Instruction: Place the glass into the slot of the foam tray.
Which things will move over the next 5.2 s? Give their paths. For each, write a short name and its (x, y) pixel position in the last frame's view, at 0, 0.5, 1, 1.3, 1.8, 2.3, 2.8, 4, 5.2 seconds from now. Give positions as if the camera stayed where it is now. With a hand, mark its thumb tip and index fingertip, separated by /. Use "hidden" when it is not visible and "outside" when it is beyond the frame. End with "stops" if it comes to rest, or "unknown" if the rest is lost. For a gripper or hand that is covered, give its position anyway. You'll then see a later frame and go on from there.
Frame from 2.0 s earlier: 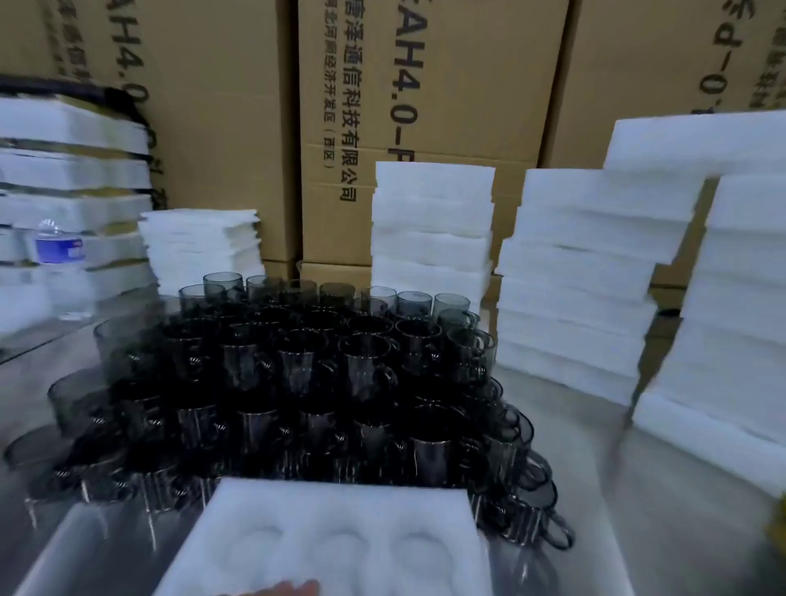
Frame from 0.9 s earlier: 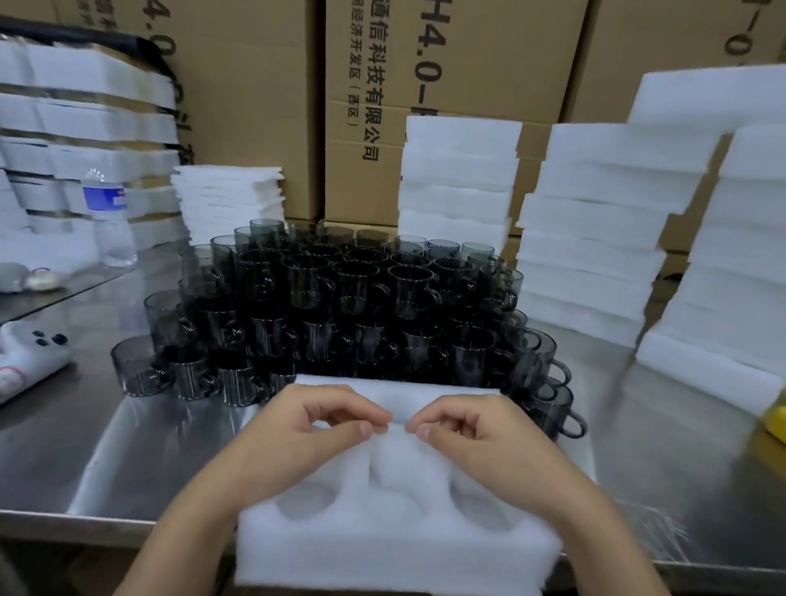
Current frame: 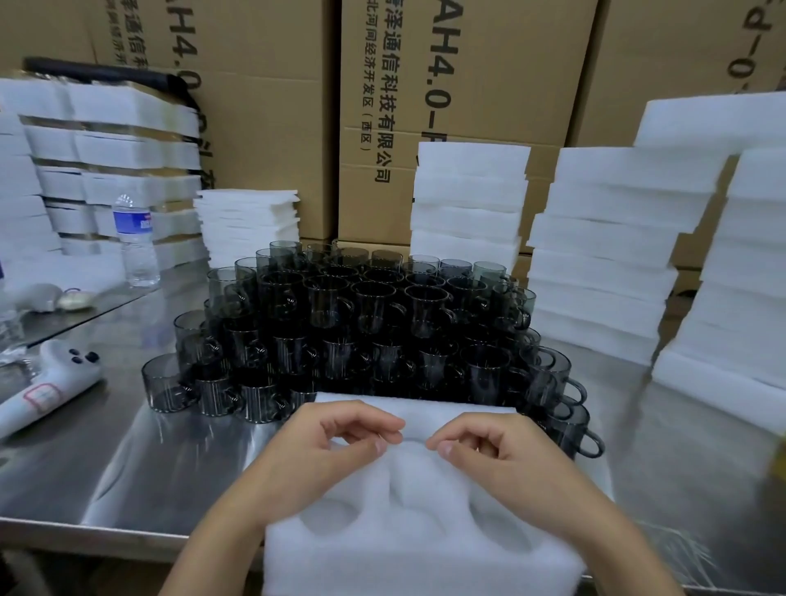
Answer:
smoky glass mug: (426, 311) (426, 311) (425, 311) (437, 277) (371, 339) (374, 361) (374, 379) (373, 374) (349, 424)
left hand: (384, 441)/(406, 422) (301, 417)/(336, 451) (302, 390)/(322, 441) (304, 391)/(324, 441) (336, 377)/(347, 333) (353, 379)/(355, 335) (349, 386)/(361, 357) (331, 371)/(357, 356) (348, 412)/(366, 388)
right hand: (436, 441)/(422, 450) (452, 358)/(440, 363) (427, 305)/(426, 296) (442, 280)/(444, 281) (364, 369)/(376, 351) (345, 399)/(378, 328) (379, 420)/(364, 348) (368, 410)/(369, 338) (344, 444)/(337, 412)

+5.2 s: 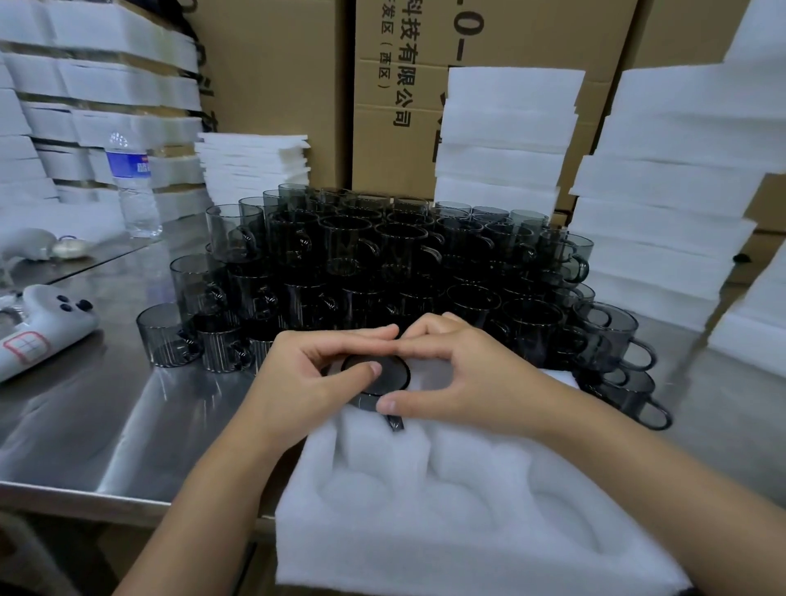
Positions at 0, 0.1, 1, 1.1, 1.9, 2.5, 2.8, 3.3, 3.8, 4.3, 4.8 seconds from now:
smoky glass mug: (400, 249) (400, 249) (401, 247) (401, 245) (463, 283) (462, 294) (454, 306) (447, 306) (469, 358) (462, 375) (462, 381)
left hand: (374, 370)/(397, 342) (374, 371)/(397, 351) (350, 380)/(398, 382) (348, 379)/(398, 385) (360, 377)/(399, 379) (421, 269)/(428, 249) (430, 297)/(428, 270) (414, 296)/(424, 269) (443, 321)/(449, 313) (443, 339)/(453, 307) (437, 355)/(453, 310)
right hand: (371, 407)/(362, 370) (372, 410)/(367, 383) (410, 248)/(403, 223) (407, 249)/(404, 234) (442, 318)/(461, 274) (443, 326)/(473, 253) (424, 335)/(460, 260) (420, 354)/(452, 272) (469, 369)/(443, 310) (463, 381)/(430, 320) (458, 392)/(425, 347)

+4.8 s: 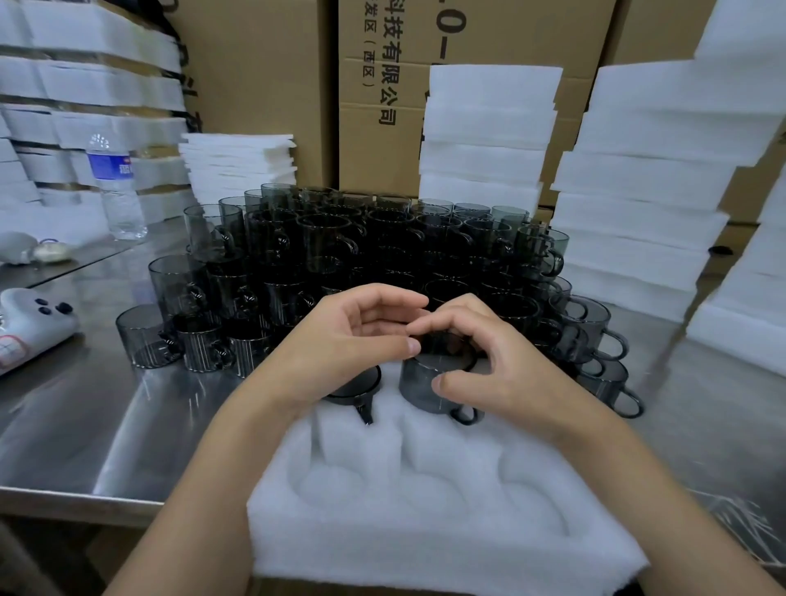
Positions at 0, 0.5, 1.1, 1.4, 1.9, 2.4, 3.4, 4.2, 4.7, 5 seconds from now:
smoky glass mug: hidden (450, 305) (450, 305) (450, 305) (450, 304) (473, 278) (428, 297) (423, 300) (492, 316) (514, 366)
left hand: (412, 349)/(427, 304) (420, 373)/(447, 334) (435, 391)/(461, 343) (435, 394)/(462, 353) (428, 388)/(456, 361) (428, 381)/(448, 328) (420, 323)/(426, 323) (429, 335)/(419, 322) (452, 397)/(437, 317) (435, 383)/(440, 328)
right hand: (432, 385)/(399, 342) (434, 396)/(430, 342) (423, 410)/(421, 361) (455, 315)/(477, 381) (446, 317)/(457, 297) (467, 290)/(470, 282) (427, 328)/(428, 313) (434, 336)/(444, 270) (477, 330)/(513, 257) (504, 380)/(505, 313)

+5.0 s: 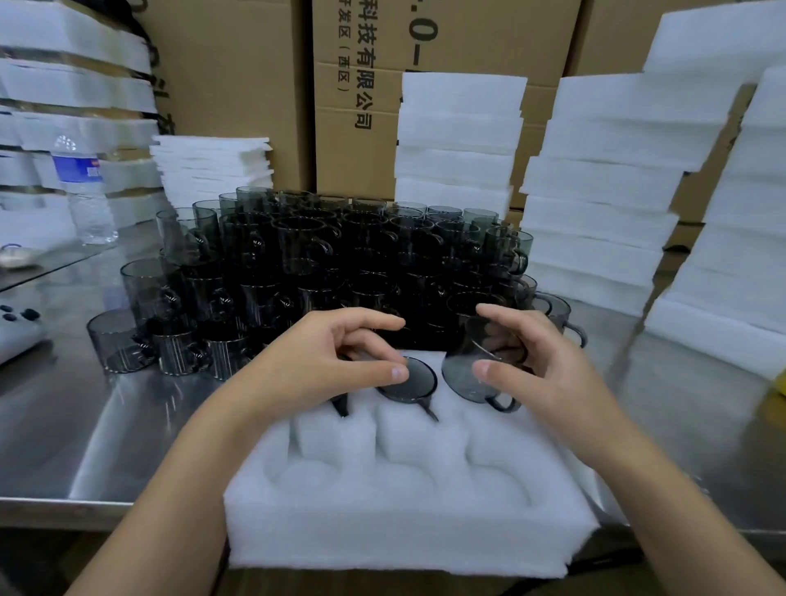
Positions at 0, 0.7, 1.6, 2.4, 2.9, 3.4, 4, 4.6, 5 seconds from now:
smoky glass mug: (480, 358) (478, 373) (482, 378) stops
smoky glass mug: (370, 292) (370, 292) (370, 292) (370, 292) (370, 292) (370, 292) (370, 292) (387, 279) (356, 300)
left hand: (406, 375)/(412, 324) (405, 376)/(411, 336) (407, 370)/(412, 338) (403, 356)/(411, 336) (404, 354)/(412, 336) (339, 371)/(335, 396) (319, 366)/(338, 380) (318, 363)/(340, 376) (321, 344)/(338, 312)
right hand: (471, 371)/(471, 308) (471, 390)/(448, 333) (475, 414)/(448, 343) (484, 357)/(468, 343) (481, 395)/(452, 345) (479, 396)/(452, 351) (368, 297)/(363, 263) (394, 281)/(394, 280) (370, 319)/(368, 318)

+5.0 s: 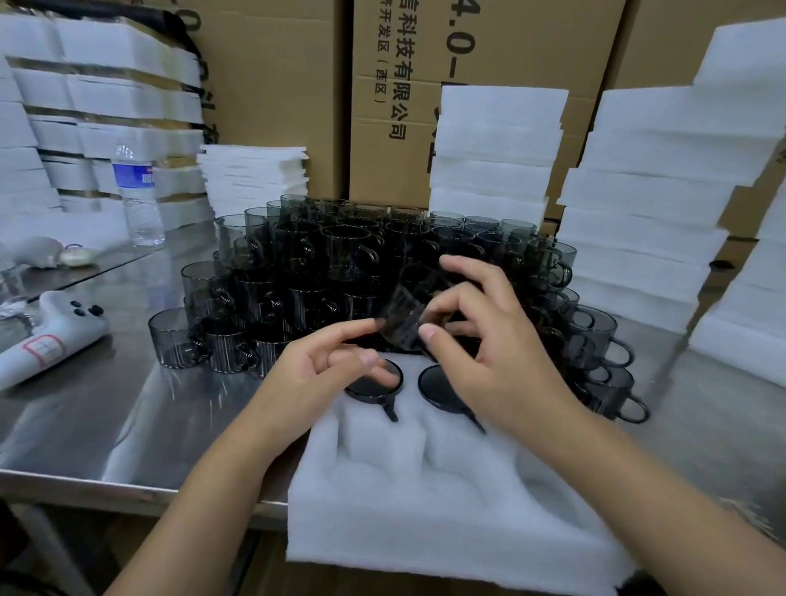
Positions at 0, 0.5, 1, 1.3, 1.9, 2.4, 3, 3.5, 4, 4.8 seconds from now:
smoky glass mug: (413, 308) (395, 334) (389, 334) (368, 336) (382, 349) (374, 415) (364, 439) (359, 449) stops
left hand: (371, 349)/(386, 319) (371, 358)/(387, 334) (361, 342)/(388, 338) (369, 367)/(381, 352) (389, 393)/(387, 347) (342, 318)/(385, 323) (370, 359)/(394, 343) (385, 373)/(397, 346) (372, 369)/(396, 357) (365, 371)/(387, 372)
right hand: (420, 327)/(419, 327) (392, 374)/(409, 297) (406, 368)/(391, 283) (409, 348)/(427, 304) (401, 347)/(401, 320) (375, 362)/(349, 365) (367, 384)/(399, 427) (360, 399)/(372, 426) (323, 478)/(332, 416) (388, 282)/(391, 254)

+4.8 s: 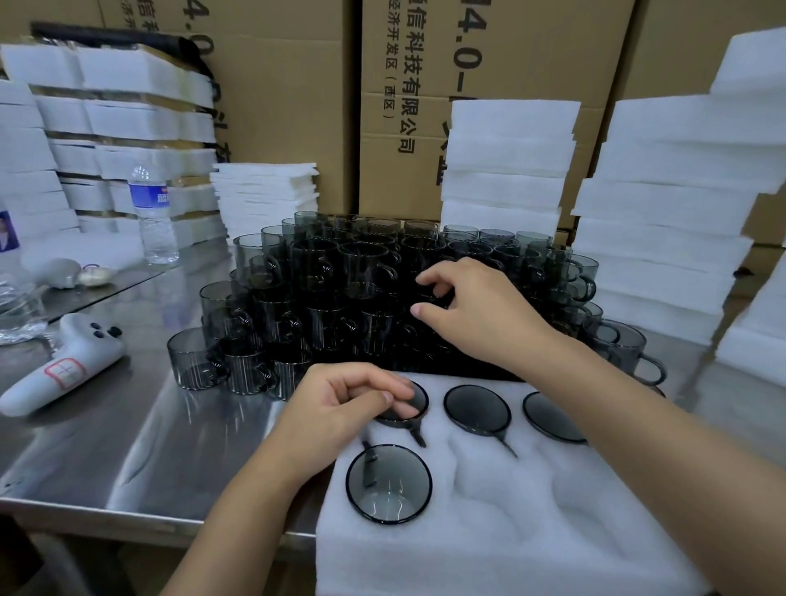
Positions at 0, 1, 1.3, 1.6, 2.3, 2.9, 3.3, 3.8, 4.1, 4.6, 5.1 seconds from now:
smoky glass mug: (365, 269) (410, 286) (407, 343) (412, 355) (419, 362) (414, 373) (499, 445) (501, 487) (498, 492) stops
left hand: (389, 394)/(411, 394) (387, 378)/(406, 347) (382, 347)/(405, 346) (386, 378)/(408, 348) (391, 379)/(402, 345) (406, 407)/(402, 342) (397, 383)/(409, 360) (388, 385)/(409, 372) (394, 387)/(409, 373) stops
right hand: (408, 300)/(410, 271) (431, 297)/(431, 297) (430, 370)/(421, 363) (450, 374)/(426, 332) (458, 358)/(446, 332) (437, 363)/(433, 345) (480, 393)/(464, 384) (465, 447)/(441, 442) (473, 501)/(435, 450) (494, 561)/(432, 457) (401, 325)/(390, 292)

